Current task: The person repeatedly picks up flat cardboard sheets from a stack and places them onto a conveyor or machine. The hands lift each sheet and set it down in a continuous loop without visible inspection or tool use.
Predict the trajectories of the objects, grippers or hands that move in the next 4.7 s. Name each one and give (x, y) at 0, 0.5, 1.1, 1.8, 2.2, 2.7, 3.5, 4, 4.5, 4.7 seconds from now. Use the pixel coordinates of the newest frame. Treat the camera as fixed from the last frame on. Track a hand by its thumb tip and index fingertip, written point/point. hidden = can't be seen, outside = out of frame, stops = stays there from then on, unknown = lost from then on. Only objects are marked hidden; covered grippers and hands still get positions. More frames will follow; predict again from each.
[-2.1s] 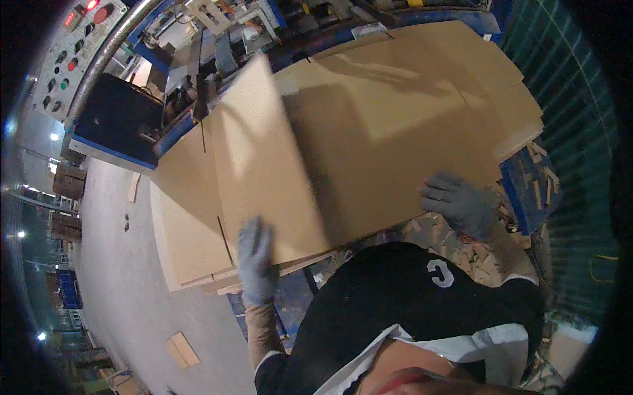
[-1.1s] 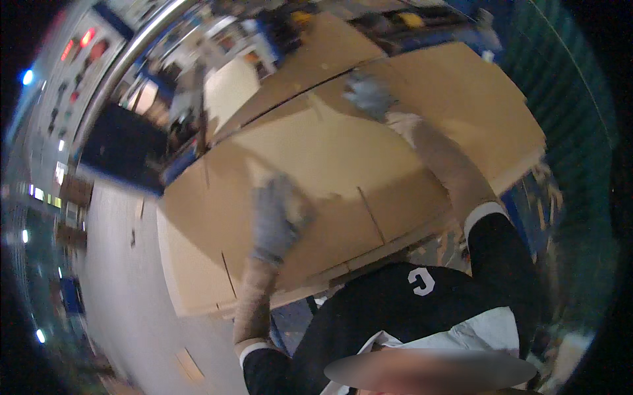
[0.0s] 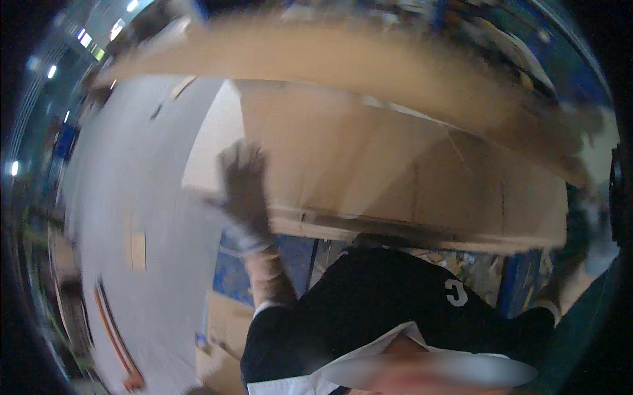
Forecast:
flat cardboard box blank: (408, 151) (438, 184) (426, 183) (457, 109) (444, 74) (469, 39) hidden hidden hidden hidden
flat cardboard box blank: (386, 168) (386, 168) (386, 168) (386, 168) (386, 168) (459, 154) (464, 144) (438, 142) (442, 89) (443, 68)
left hand: (200, 200)/(225, 147) (219, 164)/(214, 152) (284, 191)/(287, 168) (333, 157)/(351, 137) (346, 94)/(340, 68) (216, 160)/(199, 177) (198, 171)/(194, 159) (318, 194)/(343, 175) (349, 116)/(356, 91) (345, 88)/(339, 65)

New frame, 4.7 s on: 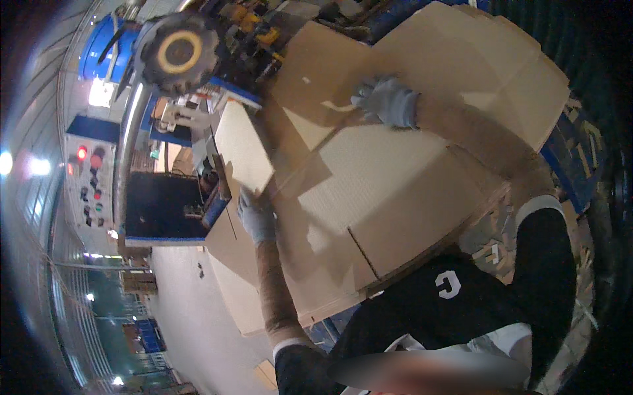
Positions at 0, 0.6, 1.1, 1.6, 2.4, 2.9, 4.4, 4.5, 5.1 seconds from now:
flat cardboard box blank: (371, 183) (388, 163) (359, 174) (360, 203) (346, 177) (293, 128) hidden hidden hidden
flat cardboard box blank: hidden hidden hidden (237, 281) (237, 281) (237, 281) (339, 234) (342, 231) (310, 156)
left hand: (265, 199)/(244, 189) (240, 313)/(242, 317) (210, 332)/(213, 326) (286, 314)/(274, 303) (317, 281)/(315, 260) (286, 200)/(262, 185) (308, 306)/(302, 289) (319, 303)/(319, 281) (291, 238)/(272, 221)
right hand: (373, 125)/(361, 101) (529, 151)/(542, 132) (540, 97)/(543, 82) (473, 261)/(458, 249) (455, 223)/(429, 197) (383, 132)/(364, 105) (475, 254)/(454, 244) (474, 256)/(450, 247) (406, 166)/(389, 134)

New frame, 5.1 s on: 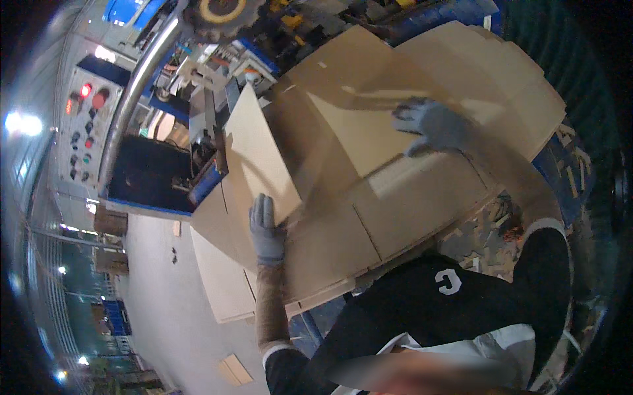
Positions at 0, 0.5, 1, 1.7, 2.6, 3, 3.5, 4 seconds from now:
flat cardboard box blank: (326, 128) (324, 41) hidden hidden hidden hidden hidden hidden
flat cardboard box blank: (366, 197) (366, 197) (371, 173) (370, 183) (305, 104) (301, 45) hidden hidden
flat cardboard box blank: hidden hidden hidden hidden (365, 182) (371, 164) (356, 176) (331, 173)
left hand: (285, 218)/(269, 197) (225, 254)/(205, 264) (208, 315)/(201, 312) (224, 310)/(216, 301) (258, 175)/(242, 156) (234, 274)/(219, 285) (209, 304)/(206, 306) (181, 301)/(181, 300)
right hand: (412, 155)/(398, 125) (476, 125)/(471, 100) (524, 156)/(537, 142) (529, 176)/(533, 156) (377, 111)/(369, 89) (523, 124)/(546, 120) (512, 117)/(534, 105) (518, 105)/(528, 92)

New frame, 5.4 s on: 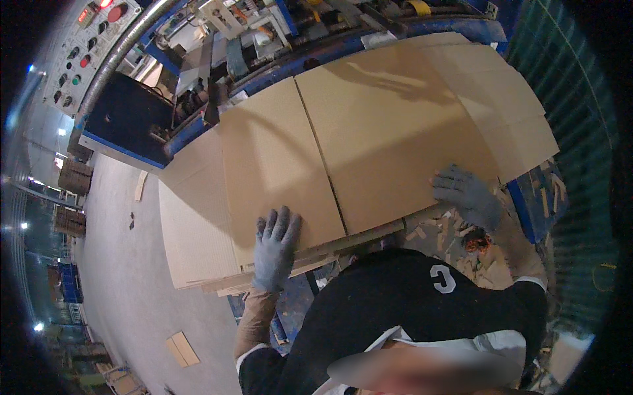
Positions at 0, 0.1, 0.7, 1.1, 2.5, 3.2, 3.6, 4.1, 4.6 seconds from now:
flat cardboard box blank: (351, 153) (348, 142) (308, 70) (302, 27) hidden hidden hidden hidden hidden
flat cardboard box blank: (198, 217) (198, 217) (198, 217) (366, 148) (317, 105) (291, 46) hidden hidden hidden
flat cardboard box blank: hidden hidden hidden hidden (341, 195) (341, 195) (327, 149) (321, 153) (334, 171)
left hand: (291, 238)/(296, 214) (286, 230)/(288, 205) (233, 152)/(206, 143) (185, 262)/(178, 272) (265, 183)/(246, 157) (227, 172)/(193, 172) (191, 255)/(181, 271) (138, 259)/(137, 250) (248, 270)/(236, 250)
right hand: (447, 206)/(435, 194) (438, 195)/(428, 180) (399, 94)/(402, 76) (540, 149)/(540, 144) (393, 171)/(385, 144) (440, 100)/(444, 89) (513, 141)/(512, 130) (525, 119)/(530, 112) (448, 219)/(439, 201)

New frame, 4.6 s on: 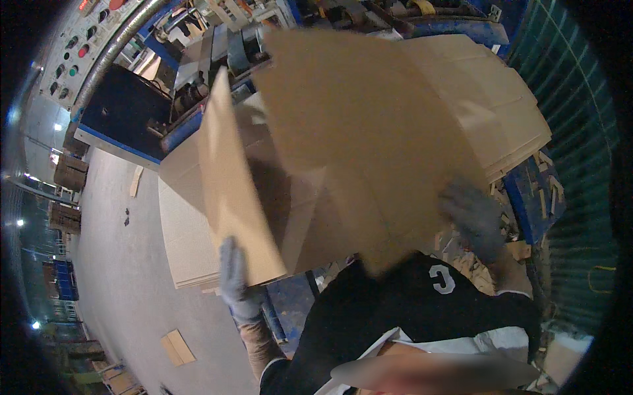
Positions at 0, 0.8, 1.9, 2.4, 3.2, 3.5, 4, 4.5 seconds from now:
flat cardboard box blank: (341, 168) (321, 145) (330, 20) hidden hidden hidden hidden hidden
flat cardboard box blank: (188, 222) (188, 222) (188, 222) (365, 139) (360, 150) (337, 110) (305, 46) hidden
flat cardboard box blank: hidden hidden hidden hidden (192, 210) (192, 210) (192, 210) (340, 147)
left hand: (248, 270)/(237, 249) (180, 217)/(167, 187) (183, 235)/(173, 242) (168, 271)/(159, 268) (287, 244)/(297, 217) (269, 197)/(267, 167) (248, 130)/(220, 112) (183, 254)/(178, 270)
right hand: (452, 218)/(445, 200) (421, 178)/(405, 158) (456, 111)/(467, 97) (499, 130)/(513, 132) (454, 219)/(439, 200) (425, 158)/(416, 132) (395, 91)/(389, 75) (495, 142)/(510, 130)

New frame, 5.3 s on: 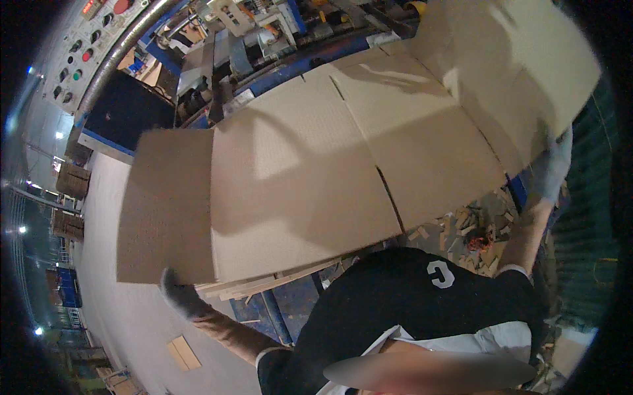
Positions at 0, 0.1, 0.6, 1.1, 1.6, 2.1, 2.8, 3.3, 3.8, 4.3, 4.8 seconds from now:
flat cardboard box blank: (361, 158) (355, 163) (346, 136) (314, 60) hidden hidden hidden hidden hidden hidden hidden
flat cardboard box blank: hidden hidden (198, 214) (198, 214) (373, 135) (370, 145) (344, 130) (317, 69) (328, 14) hidden hidden
flat cardboard box blank: hidden hidden hidden hidden hidden hidden (359, 213) (359, 213) (373, 135) (372, 136) (356, 159)
left hand: (167, 272)/(165, 264) (203, 273)/(189, 263) (287, 225)/(293, 199) (257, 114)/(243, 94) (181, 262)/(181, 275) (177, 275)/(174, 264) (288, 219)/(292, 191) (271, 122)/(243, 102) (186, 256)/(181, 271) (153, 273)/(142, 266) (274, 259)/(270, 235)
right hand: (548, 129)/(553, 113) (519, 166)/(521, 149) (441, 183)/(430, 156) (385, 86)/(385, 66) (498, 124)/(514, 120) (542, 128)/(544, 115) (415, 188)/(406, 157) (360, 99)/(360, 77) (490, 145)/(509, 137) (518, 114)/(524, 106) (459, 218)/(446, 204)

